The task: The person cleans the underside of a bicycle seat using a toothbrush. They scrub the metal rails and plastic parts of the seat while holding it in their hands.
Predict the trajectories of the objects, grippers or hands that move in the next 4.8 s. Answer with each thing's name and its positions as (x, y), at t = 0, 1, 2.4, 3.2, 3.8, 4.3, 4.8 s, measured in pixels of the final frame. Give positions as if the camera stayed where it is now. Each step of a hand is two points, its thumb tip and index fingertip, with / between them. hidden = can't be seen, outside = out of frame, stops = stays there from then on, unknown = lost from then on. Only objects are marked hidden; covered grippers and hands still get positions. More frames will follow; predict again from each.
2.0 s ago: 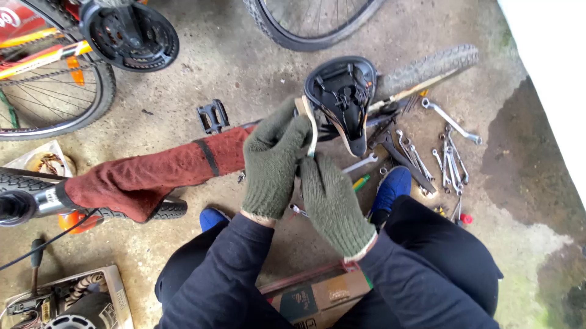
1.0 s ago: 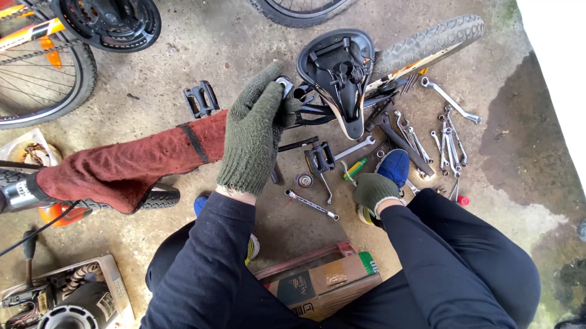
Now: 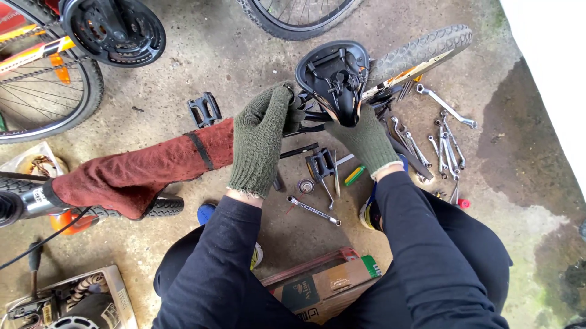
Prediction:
black bicycle seat: (336, 79) (346, 84) (312, 84) (314, 84) (314, 83) (310, 87) (312, 90)
round metal clamp plate: (289, 90) (293, 97) (311, 90) (312, 94) (308, 93) (303, 95) (304, 89)
left hand: (281, 91)/(289, 93) (289, 96)/(282, 88) (314, 111)/(314, 97) (315, 110)/(305, 83) (297, 102)/(294, 68) (311, 115)/(292, 84) (311, 114)/(291, 77)
right hand: (330, 130)/(345, 112) (337, 140)/(365, 109) (298, 123)/(330, 113) (305, 140)/(328, 114) (304, 143)/(327, 114) (304, 144)/(324, 111) (304, 141)/(321, 111)

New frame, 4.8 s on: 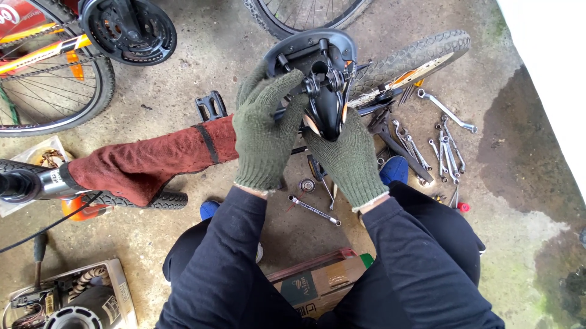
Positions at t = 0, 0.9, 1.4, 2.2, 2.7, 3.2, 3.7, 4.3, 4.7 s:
black bicycle seat: (318, 79) (305, 94) (315, 95) stops
round metal clamp plate: (309, 86) (288, 85) (301, 90) (306, 93) (308, 95) (307, 97) (309, 98) (307, 98) (303, 91)
left hand: (316, 110)/(298, 75) (288, 92)/(307, 87) (291, 100)/(302, 77) (295, 93)/(296, 79) (300, 90)/(298, 76) (298, 114)/(299, 74) (301, 119)/(298, 76) (298, 116)/(302, 79) (295, 112)/(300, 75)
right hand: (308, 138)/(325, 109) (329, 111)/(357, 82) (344, 110)/(351, 95) (350, 118)/(353, 99) (352, 113)/(353, 101) (343, 122)/(354, 95) (347, 122)/(356, 96) (349, 121)/(356, 103) (339, 115)/(356, 88)

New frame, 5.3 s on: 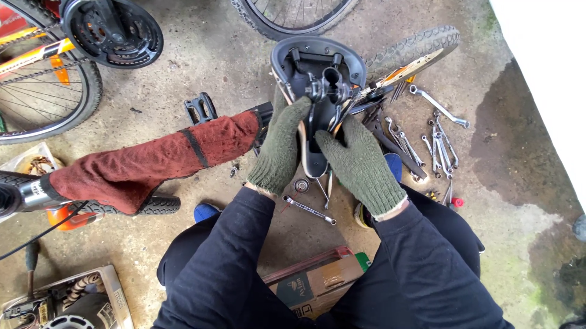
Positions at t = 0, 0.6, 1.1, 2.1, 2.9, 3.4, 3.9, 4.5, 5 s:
black bicycle seat: (317, 93) (340, 76) (337, 78) (336, 79) (338, 78) (334, 81) (332, 82) (330, 86) (329, 86)
round metal clamp plate: (314, 90) (331, 76) (331, 96) (330, 96) hidden hidden hidden hidden hidden
left hand: (316, 93)/(299, 67) (297, 97)/(280, 71) (298, 100)/(285, 75) (319, 114)/(312, 97) (325, 131)/(321, 109) (335, 123)/(328, 104) (330, 118)/(323, 102) (325, 111)/(322, 100) (325, 110)/(320, 99)
right hand: (313, 135)/(328, 118) (343, 106)/(357, 89) (347, 106)/(358, 89) (319, 100)/(352, 78) (328, 101)/(355, 78) (324, 106)/(359, 83) (326, 111)/(358, 86) (344, 101)/(353, 89) (348, 106)/(344, 79)

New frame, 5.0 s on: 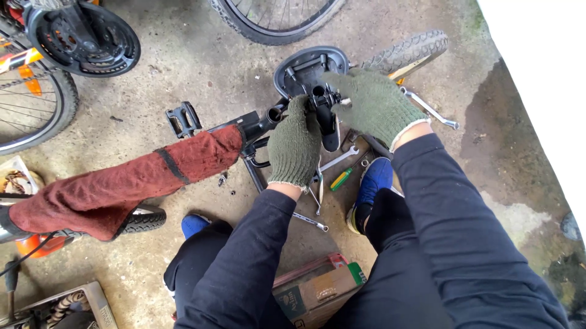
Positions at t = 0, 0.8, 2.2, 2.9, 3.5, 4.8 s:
left hand: (311, 116)/(306, 103) (316, 115)/(305, 103) (315, 119)/(308, 100) (319, 116)/(304, 100) (320, 115)/(301, 95) (334, 132)/(338, 136)
right hand: (335, 111)/(331, 82) (332, 106)/(322, 80) (332, 101)/(319, 83) (324, 104)/(321, 82) (326, 102)/(318, 75) (326, 93)/(316, 70)

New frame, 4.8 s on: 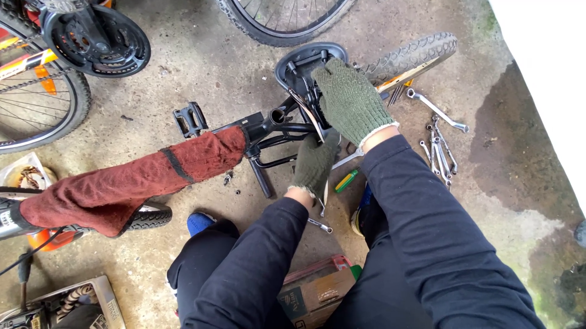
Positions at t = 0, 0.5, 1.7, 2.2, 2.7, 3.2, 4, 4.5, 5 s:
left hand: (335, 134)/(339, 138) (326, 127)/(332, 143) (327, 131)/(331, 145) (328, 131)/(333, 145) (329, 131)/(332, 152) (329, 129)/(332, 152) (329, 130)/(332, 149) (321, 143)/(320, 142) (247, 189)/(243, 183)
right hand: (326, 95)/(317, 72) (325, 99)/(317, 75) (298, 107)/(298, 82) (304, 101)/(308, 80) (307, 102)/(302, 87) (308, 102)/(302, 87) (308, 106)/(308, 65) (336, 116)/(339, 72) (278, 239)/(277, 237)

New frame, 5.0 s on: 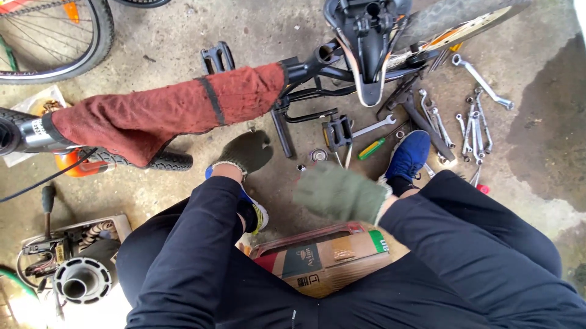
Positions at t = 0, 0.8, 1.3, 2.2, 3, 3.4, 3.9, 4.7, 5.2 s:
white and teal toothbrush: (348, 157) (348, 157) (348, 157) hidden (352, 99) (288, 62) (304, 58) (296, 41) (285, 52)
left hand: (268, 149)/(264, 144) (264, 164)/(259, 158) (259, 165)/(254, 161) (279, 160)/(276, 158) (266, 100)/(271, 86) (226, 22)/outside (255, 28)/(259, 5) (242, 2)/outside outside
right hand: (301, 198)/(299, 195) (333, 201)/(334, 190) (355, 211)/(357, 206) (345, 163)/(347, 167) (354, 126)/(356, 118) (284, 121)/(290, 74) (297, 114)/(301, 72) (269, 100)/(279, 59) (277, 118)/(277, 72)

